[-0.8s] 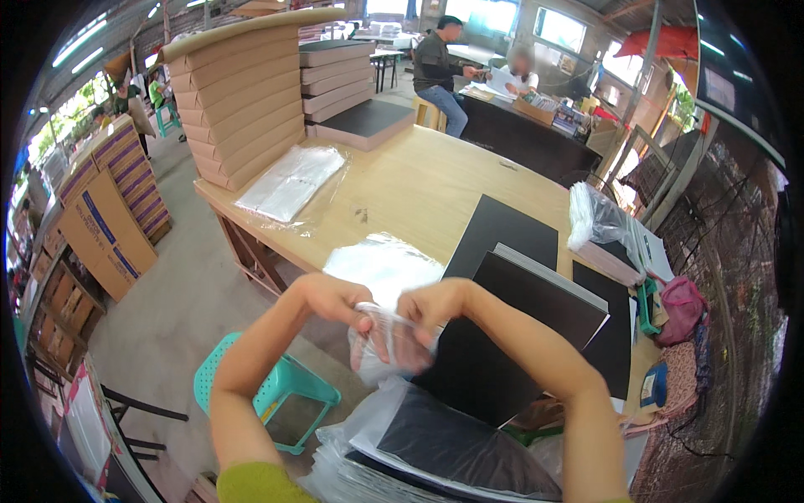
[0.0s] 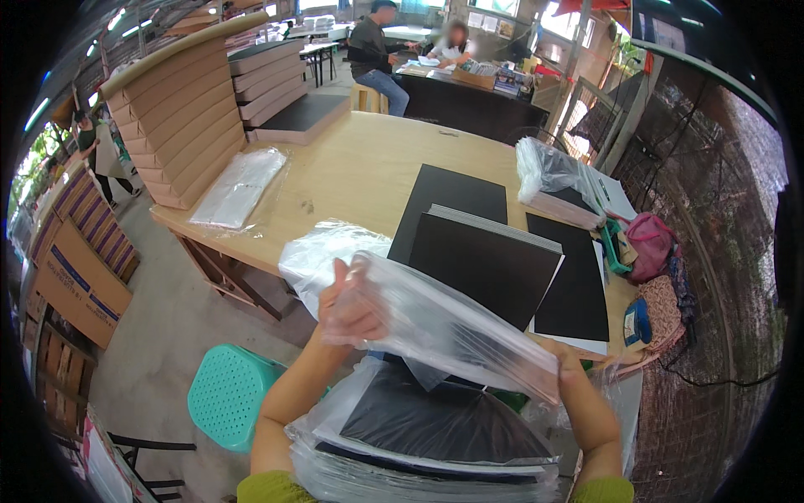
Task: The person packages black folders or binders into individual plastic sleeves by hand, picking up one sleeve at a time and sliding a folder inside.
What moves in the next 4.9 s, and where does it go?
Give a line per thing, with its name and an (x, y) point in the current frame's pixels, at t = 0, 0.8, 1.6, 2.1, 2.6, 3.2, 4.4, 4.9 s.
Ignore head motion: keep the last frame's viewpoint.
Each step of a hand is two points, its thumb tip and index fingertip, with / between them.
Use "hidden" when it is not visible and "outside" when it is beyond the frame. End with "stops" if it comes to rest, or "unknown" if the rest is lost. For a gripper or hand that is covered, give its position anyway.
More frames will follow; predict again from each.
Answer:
clear plastic sleeve: (442, 327) (500, 255) (464, 394) (456, 433) (437, 442) (439, 425) stops
black and white folder board: (475, 287) (466, 329) (453, 390) (450, 425) (436, 436) (442, 423) stops
left hand: (326, 276)/(345, 299) (396, 274)/(394, 274) (386, 353)/(381, 363) (391, 368)/(385, 371) (380, 350)/(370, 350) (360, 342)/(362, 344) (317, 256)/(305, 236) (333, 252)/(340, 256)
right hand: (569, 372)/(540, 380) (578, 290)/(574, 289) (504, 398)/(497, 398) (494, 389)/(494, 387) (491, 391)/(492, 381) (511, 379)/(510, 378) (330, 257)/(325, 243) (348, 230)/(345, 226)

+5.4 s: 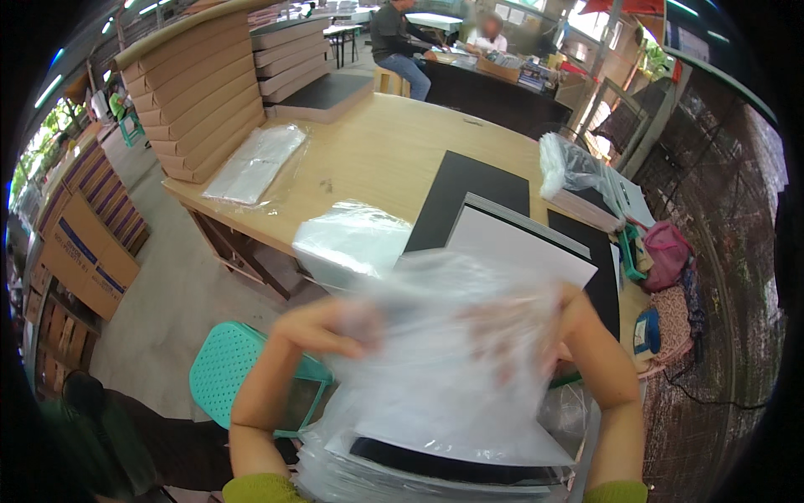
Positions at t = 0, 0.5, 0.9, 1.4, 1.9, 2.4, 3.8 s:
clear plastic sleeve: (446, 329) (451, 328) (494, 320) (506, 292) (481, 340) (454, 407) (463, 418)
black and white folder board: (509, 267) (509, 267) (509, 267) (507, 322) (482, 350) (458, 409) (463, 418)
left hand: (359, 356)/(373, 349) (343, 267)/(395, 292) (427, 294)/(429, 274) (458, 251)/(451, 259) (400, 312)/(401, 317) (406, 336)/(400, 346) (348, 284)/(345, 278)
right hand: (551, 380)/(527, 394) (571, 356)/(540, 350) (582, 341)/(579, 345) (601, 301)/(600, 312) (545, 357)/(535, 353) (510, 394)/(508, 394) (562, 394)/(556, 402)

